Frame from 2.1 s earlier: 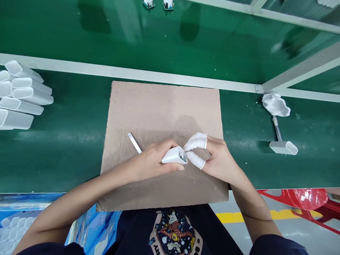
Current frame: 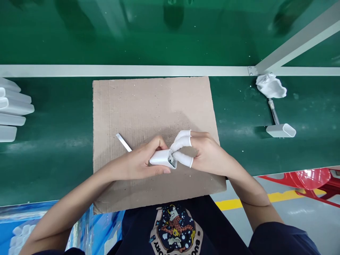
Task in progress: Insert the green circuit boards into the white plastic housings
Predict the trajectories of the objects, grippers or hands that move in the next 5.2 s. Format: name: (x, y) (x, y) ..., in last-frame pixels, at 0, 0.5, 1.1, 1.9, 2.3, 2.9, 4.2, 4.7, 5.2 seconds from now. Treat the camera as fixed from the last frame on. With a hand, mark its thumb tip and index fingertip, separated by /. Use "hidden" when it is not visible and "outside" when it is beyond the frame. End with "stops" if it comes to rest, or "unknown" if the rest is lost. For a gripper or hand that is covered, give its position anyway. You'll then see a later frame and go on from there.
white plastic housing: (163, 159) (162, 149) (164, 151) (166, 155) (165, 151) (166, 148) stops
green circuit board: (172, 161) (163, 149) (164, 152) (163, 158) (164, 153) (165, 150) (164, 150) (167, 143) (165, 146)
left hand: (171, 169)/(164, 156) (168, 159)/(166, 143) (169, 161)/(175, 140) (167, 162)/(178, 142) (169, 158)/(177, 141) (171, 157)/(175, 137) (169, 157)/(166, 128) (170, 156)/(171, 130) (171, 158)/(167, 125)
right hand: (175, 152)/(170, 156) (184, 146)/(180, 147) (170, 159)/(164, 156) (173, 159)/(162, 158) (169, 156)/(163, 153) (170, 154)/(166, 145) (162, 161)/(157, 141) (164, 163)/(155, 153) (166, 167)/(165, 158)

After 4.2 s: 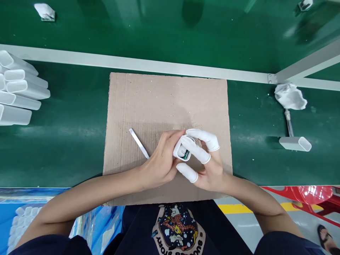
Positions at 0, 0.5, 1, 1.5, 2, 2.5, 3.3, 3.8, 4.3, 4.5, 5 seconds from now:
white plastic housing: (183, 148) (184, 147) (183, 147) (182, 151) (193, 103) (196, 57) (206, 58) (231, 51) (259, 44) stops
green circuit board: (184, 151) (187, 144) (186, 147) (186, 154) hidden hidden hidden hidden hidden hidden hidden
white plastic housing: hidden hidden hidden hidden hidden hidden (88, 154) (114, 155) (119, 146) (134, 119) (169, 123)
left hand: (186, 159)/(189, 129) (187, 158)/(193, 132) (188, 159)/(192, 126) (185, 161)/(187, 132) (153, 133)/(158, 112) outside (81, 154)/(94, 157) (114, 160)/(108, 141) (121, 150)/(122, 136) (136, 128)/(140, 109) (171, 129)/(174, 107)
right hand: (179, 162)/(182, 141) (182, 164)/(177, 153) (185, 169)/(188, 160) (184, 156)/(185, 149) (186, 101)/(194, 85) (189, 42)/(194, 36) (190, 46)/(197, 38) (214, 38)/(222, 31) (154, 17)/(160, 14) (167, 33)/(170, 32) (197, 128)/(190, 106)

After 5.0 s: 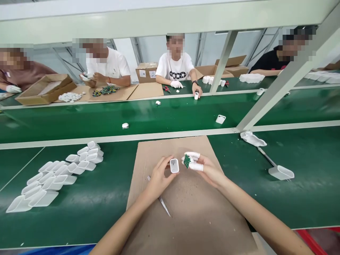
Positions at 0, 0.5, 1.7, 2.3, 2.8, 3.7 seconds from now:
white plastic housing: (174, 166) (180, 176) (181, 175) (183, 183) (173, 175) (178, 180)
green circuit board: (187, 161) (184, 181) (182, 176) (182, 179) (173, 175) (179, 178)
left hand: (176, 169)/(176, 155) (179, 180)/(183, 165) (180, 180)/(185, 164) (186, 185)/(191, 180) (176, 179)/(179, 162) (176, 186)/(184, 172)
right hand: (188, 164)/(184, 154) (185, 185)/(183, 171) (183, 180)/(181, 166) (182, 184)/(181, 171) (188, 180)/(186, 172) (185, 182)/(176, 182)

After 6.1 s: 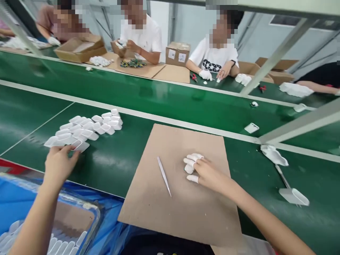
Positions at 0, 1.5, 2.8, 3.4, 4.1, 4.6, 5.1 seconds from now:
white plastic housing: (74, 145) (187, 163) stops
green circuit board: (189, 169) (203, 156) (215, 153) (213, 156) (215, 157) (214, 157) (212, 158)
left hand: (81, 150)/(81, 150) (187, 169)/(191, 161) (188, 168)/(197, 159) (186, 167)/(195, 156) stops
right hand: (188, 176)/(183, 168) (202, 168)/(197, 166) (196, 174)/(201, 162) (195, 170)/(200, 158) (195, 174)/(200, 160) (195, 172)/(199, 162) (194, 171)/(197, 160)

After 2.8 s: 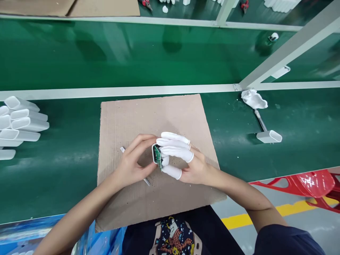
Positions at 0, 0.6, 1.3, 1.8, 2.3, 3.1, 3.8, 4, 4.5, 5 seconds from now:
white plastic housing: (156, 154) (155, 149) (155, 150) (156, 150) (155, 150) (156, 151) (159, 160) (157, 158) (154, 159) (155, 161)
left hand: (156, 155)/(163, 141) (155, 152)/(162, 137) (154, 152)/(162, 135) (153, 153)/(163, 136) (155, 152)/(162, 136) (156, 153)/(163, 135) (167, 172)/(172, 151) (169, 167)/(170, 153) (161, 163)/(168, 150) (158, 161)/(167, 152)
right hand: (164, 165)/(161, 153) (163, 158)/(161, 146) (164, 163)/(161, 150) (163, 161)/(162, 150) (163, 159)/(160, 147) (160, 163)/(158, 146) (161, 159)/(157, 149) (163, 158)/(157, 153) (165, 162)/(162, 162) (168, 161)/(163, 165)

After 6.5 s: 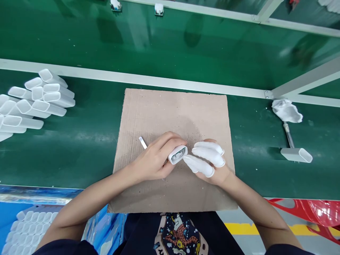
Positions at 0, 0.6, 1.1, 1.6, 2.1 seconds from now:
white plastic housing: (178, 154) (178, 156) (178, 154) (181, 146) (188, 127)
green circuit board: (178, 154) (180, 156) (180, 154) (179, 150) (182, 147)
left hand: (177, 154)/(189, 147) (178, 154)/(189, 148) (176, 153)/(188, 148) (174, 153)/(187, 146) (175, 158)/(181, 136)
right hand: (191, 157)/(185, 163) (187, 156)/(185, 158) (189, 156)/(181, 159) (188, 154)/(179, 153) (186, 153)/(179, 143)

